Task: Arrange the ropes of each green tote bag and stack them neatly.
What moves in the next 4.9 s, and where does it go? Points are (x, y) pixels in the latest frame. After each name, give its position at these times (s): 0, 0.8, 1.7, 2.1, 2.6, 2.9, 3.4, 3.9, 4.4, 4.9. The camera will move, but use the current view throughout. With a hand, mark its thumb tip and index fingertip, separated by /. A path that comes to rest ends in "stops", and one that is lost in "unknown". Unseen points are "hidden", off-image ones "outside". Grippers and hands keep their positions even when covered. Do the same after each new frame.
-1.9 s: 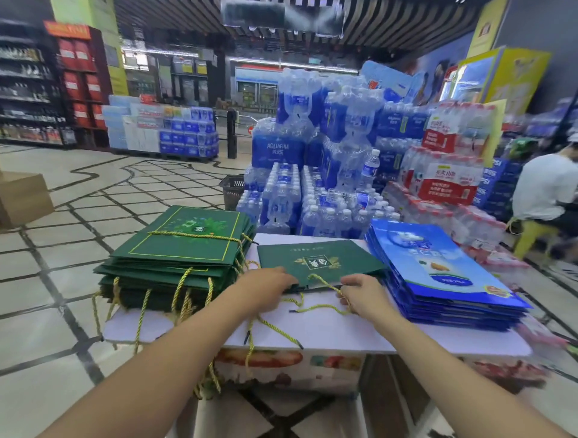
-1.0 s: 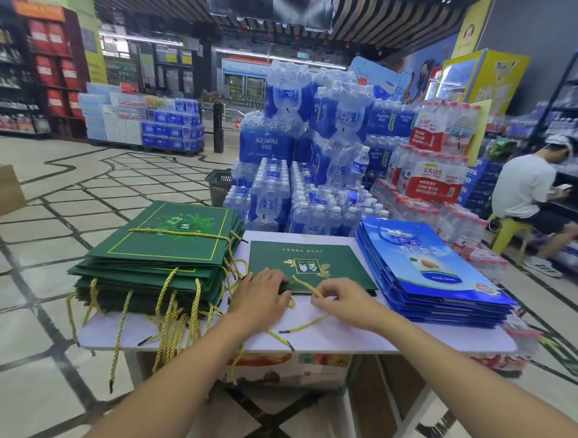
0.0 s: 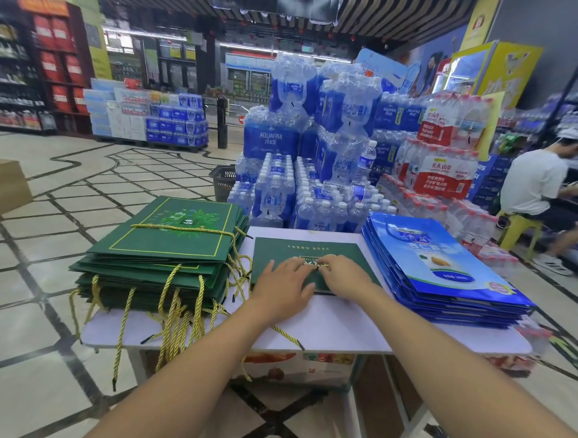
left hand: (311, 282)/(310, 264) (308, 285)/(310, 268) (310, 283)/(310, 272) (305, 275)/(302, 286) (302, 271)/(298, 288) (304, 270)/(296, 289) (310, 282)/(307, 278) (310, 286)/(308, 281) (311, 286)/(319, 273) (310, 286)/(318, 274)
right hand: (321, 267)/(316, 267) (356, 270)/(350, 262) (340, 280)/(340, 278) (344, 273)/(342, 282) (336, 273)/(338, 283) (338, 284)/(336, 294) (334, 280)/(345, 285) (346, 263)/(344, 270) (308, 226)/(320, 244) (302, 233)/(316, 246)

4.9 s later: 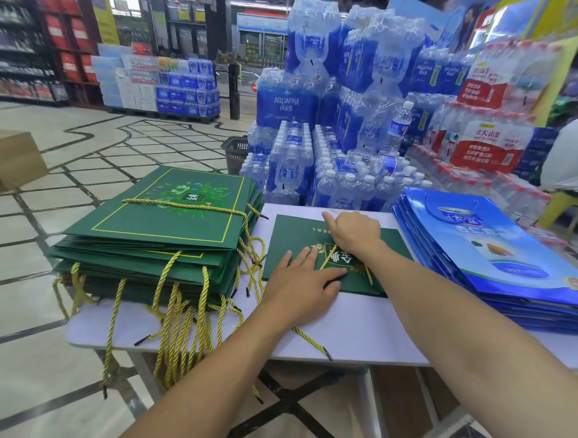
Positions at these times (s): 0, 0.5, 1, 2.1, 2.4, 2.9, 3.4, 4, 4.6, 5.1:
green tote bag with gold logo and yellow ropes: (329, 253) (335, 252) (338, 252) (340, 209) (343, 235) (351, 248) (344, 248) stops
left hand: (336, 277)/(346, 262) (340, 282)/(340, 257) (349, 291)/(337, 253) (341, 218)/(355, 222) (344, 248)/(330, 268) (303, 264)/(310, 256) (320, 277)/(317, 275) (318, 275)/(317, 270) (318, 272)/(318, 270) (314, 266)/(318, 267)
right hand: (326, 211)/(341, 227) (352, 239)/(360, 251) (386, 245)/(387, 242) (355, 253)/(352, 227) (371, 269)/(351, 254) (335, 327)/(332, 321) (361, 264)/(351, 266) (338, 259)/(337, 263) (332, 257)/(330, 262) (331, 257)/(328, 259)

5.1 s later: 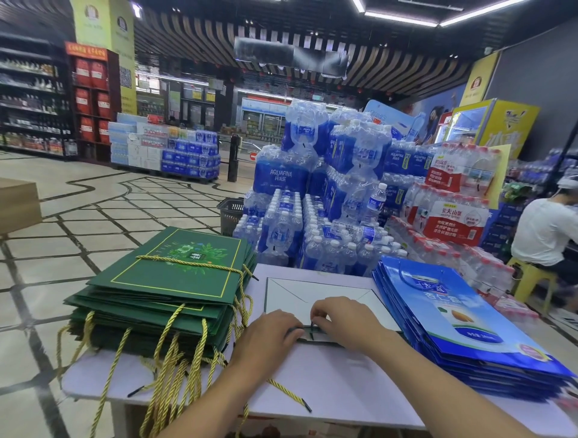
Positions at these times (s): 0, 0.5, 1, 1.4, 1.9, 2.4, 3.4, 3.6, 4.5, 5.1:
green tote bag with gold logo and yellow ropes: (329, 305) (325, 306) (324, 304) (323, 305) (326, 307) (322, 308) (318, 312) (314, 313) (332, 273) (336, 332)
left hand: (300, 324)/(303, 326) (297, 318)/(301, 319) (296, 321)/(302, 315) (291, 316)/(296, 311) (288, 321)/(295, 316) (290, 321)/(299, 321) (314, 350)/(323, 328) (314, 350)/(322, 330) (314, 274)/(321, 252) (325, 349)/(328, 323)
right hand: (315, 316)/(312, 319) (320, 305)/(317, 310) (311, 329)/(315, 351) (311, 336)/(312, 353) (306, 349)/(306, 360) (341, 330)/(338, 325) (310, 284)/(321, 304) (317, 280)/(326, 294) (358, 288)/(344, 283) (364, 320)/(369, 316)

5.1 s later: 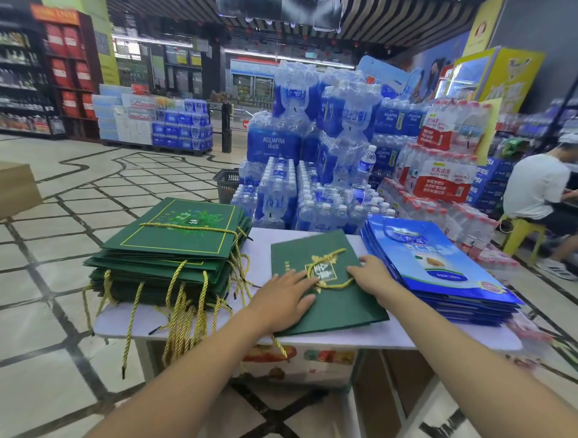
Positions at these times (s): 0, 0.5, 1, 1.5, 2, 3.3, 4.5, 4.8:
green tote bag with gold logo and yellow ropes: (323, 281) (313, 289) (310, 294) (313, 292) (320, 278) (434, 238) (439, 256) (439, 256)
green tote bag with floral print and yellow ropes: (181, 227) (181, 227) (181, 227) (181, 227) (181, 227) (181, 227) (190, 229) (200, 233)
left hand: (313, 294)/(316, 274) (309, 274)/(321, 263) (332, 264)/(343, 257) (328, 262)/(330, 250) (289, 261)/(284, 244) (419, 245)/(399, 237) (238, 248)/(222, 228) (245, 264)/(241, 226)
right hand: (348, 270)/(353, 266) (316, 302)/(323, 277) (317, 302)/(325, 278) (316, 302)/(326, 278) (330, 283)/(341, 269) (454, 247)/(472, 240) (278, 266)/(281, 255) (255, 240)/(250, 255)

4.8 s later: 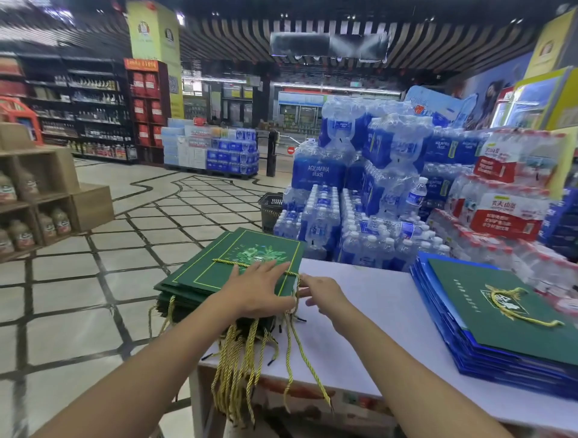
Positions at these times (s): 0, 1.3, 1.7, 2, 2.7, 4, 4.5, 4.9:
green tote bag with floral print and yellow ropes: (251, 263) (354, 303) (349, 311) (357, 312) (366, 317) (369, 317) (366, 317) (362, 316)
left hand: (294, 300)/(290, 260) (374, 342)/(354, 334) (349, 312)/(356, 302) (336, 313)/(334, 313) (347, 337)/(343, 317) (345, 341)/(342, 313) stops
right hand: (303, 275)/(297, 289) (390, 334)/(381, 337) (383, 319)/(385, 317) (373, 325)/(385, 329) (378, 314)/(402, 328) (419, 313)/(413, 312) (391, 300)/(373, 309) (342, 304)/(344, 300)

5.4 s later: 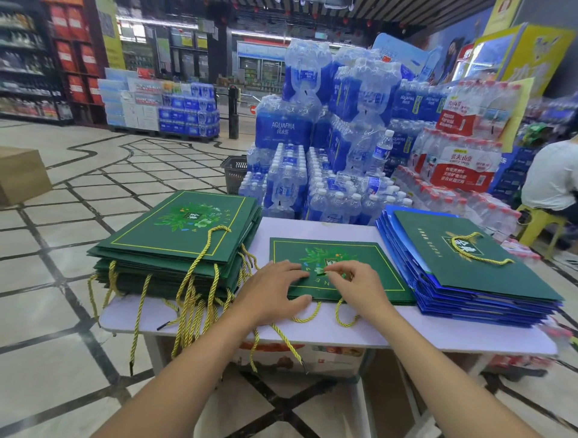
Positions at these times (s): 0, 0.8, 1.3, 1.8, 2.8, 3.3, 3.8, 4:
green tote bag with floral print and yellow ropes: (336, 268) (337, 269) (337, 269) (334, 262) (332, 259) (331, 261) (330, 265) (323, 263)
left hand: (311, 292)/(308, 268) (307, 293)/(309, 270) (307, 284)/(311, 276) (299, 273)/(304, 275) (298, 269)/(297, 285) (301, 273)/(308, 271) (308, 286)/(306, 276) (315, 294)/(308, 263)
right hand: (332, 273)/(324, 270) (326, 284)/(322, 287) (327, 281)/(319, 280) (323, 293)/(317, 274) (316, 286)/(313, 298) (335, 277)/(337, 270) (319, 223)/(315, 230) (309, 223)/(330, 240)

